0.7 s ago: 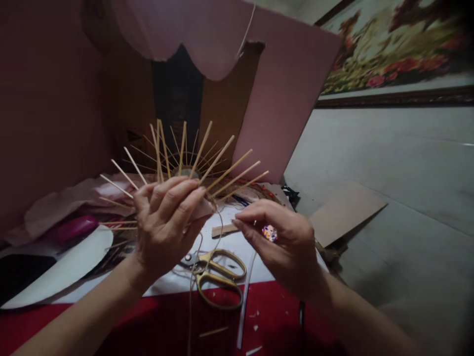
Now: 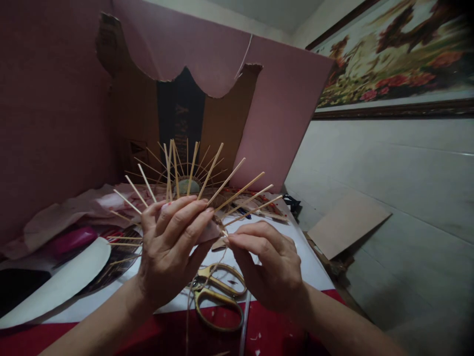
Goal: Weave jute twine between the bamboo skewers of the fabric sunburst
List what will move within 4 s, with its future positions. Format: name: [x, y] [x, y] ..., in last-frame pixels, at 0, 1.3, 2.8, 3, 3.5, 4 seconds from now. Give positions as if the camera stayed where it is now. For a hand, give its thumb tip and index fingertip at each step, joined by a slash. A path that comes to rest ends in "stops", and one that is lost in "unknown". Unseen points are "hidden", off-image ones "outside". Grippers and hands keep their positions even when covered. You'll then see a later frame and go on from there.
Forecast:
jute twine strand: [214, 267] [220, 263] stops
right hand: [235, 245]/[230, 243] [241, 244]/[236, 242] [243, 257]/[240, 253] [240, 246]/[237, 243] [233, 251]/[226, 248] [240, 258]/[232, 255]

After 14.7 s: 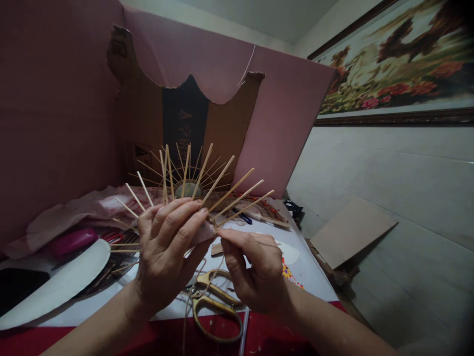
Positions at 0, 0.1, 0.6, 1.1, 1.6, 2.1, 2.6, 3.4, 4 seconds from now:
right hand: [227, 253]/[217, 236] [227, 253]/[217, 236] [227, 252]/[217, 235] [224, 244]/[213, 231] [221, 239]/[211, 227] stops

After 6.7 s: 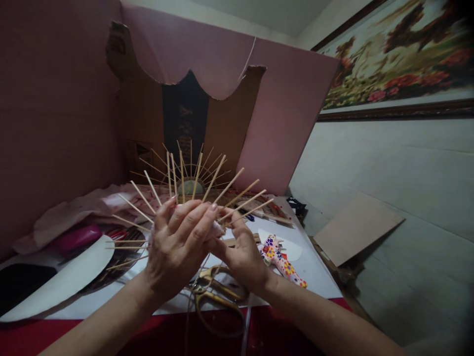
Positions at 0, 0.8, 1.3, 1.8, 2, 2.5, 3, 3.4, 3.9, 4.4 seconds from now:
pink polka-dot fabric sunburst with bamboo skewers: [188, 221] [195, 223] [194, 224] [194, 223] [196, 220] [199, 219] [200, 215] [215, 196] [218, 192] [221, 195]
jute twine strand: [215, 275] [210, 261] [208, 261] [208, 261] [209, 259] [209, 258] [210, 255] [211, 232] [211, 239] [213, 233]
left hand: [211, 231]/[221, 210] [179, 197]/[178, 193] [177, 195]/[176, 200] [176, 194]/[175, 200] [169, 193]/[168, 193] [179, 214]/[186, 201] [181, 203]/[177, 203] [208, 224]/[207, 232] [217, 223]/[215, 233] [226, 234]/[224, 248]
right hand: [203, 241]/[213, 213] [218, 231]/[212, 232] [219, 230]/[209, 227] [219, 230]/[208, 223] [221, 226]/[211, 217] [222, 224]/[214, 223] [225, 221]/[217, 221] [238, 203]/[233, 203] [241, 202]/[238, 201] [245, 200]/[238, 201]

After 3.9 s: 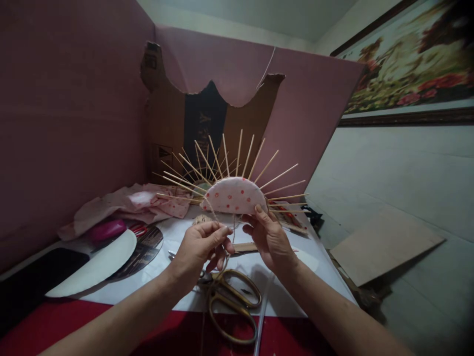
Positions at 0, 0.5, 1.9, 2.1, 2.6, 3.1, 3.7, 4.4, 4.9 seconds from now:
pink polka-dot fabric sunburst with bamboo skewers: [234, 196] [236, 199] [231, 206] [230, 204] [237, 206] [236, 209] stops
jute twine strand: [226, 241] [228, 236] [234, 256] [235, 248] [239, 252] [240, 256] [235, 256] stops
left hand: [232, 226]/[230, 236] [241, 237]/[238, 251] [224, 229]/[228, 218] [215, 216]/[224, 216] [212, 213]/[225, 213] [215, 219]/[221, 217] [207, 220]/[210, 218] stops
right hand: [256, 206]/[253, 206] [260, 205]/[253, 205] [252, 209]/[245, 209] [251, 209]/[245, 208] [259, 206]/[256, 208] [255, 204]/[249, 213] [242, 213]/[241, 222] [244, 212]/[239, 221] [252, 209]/[240, 222]

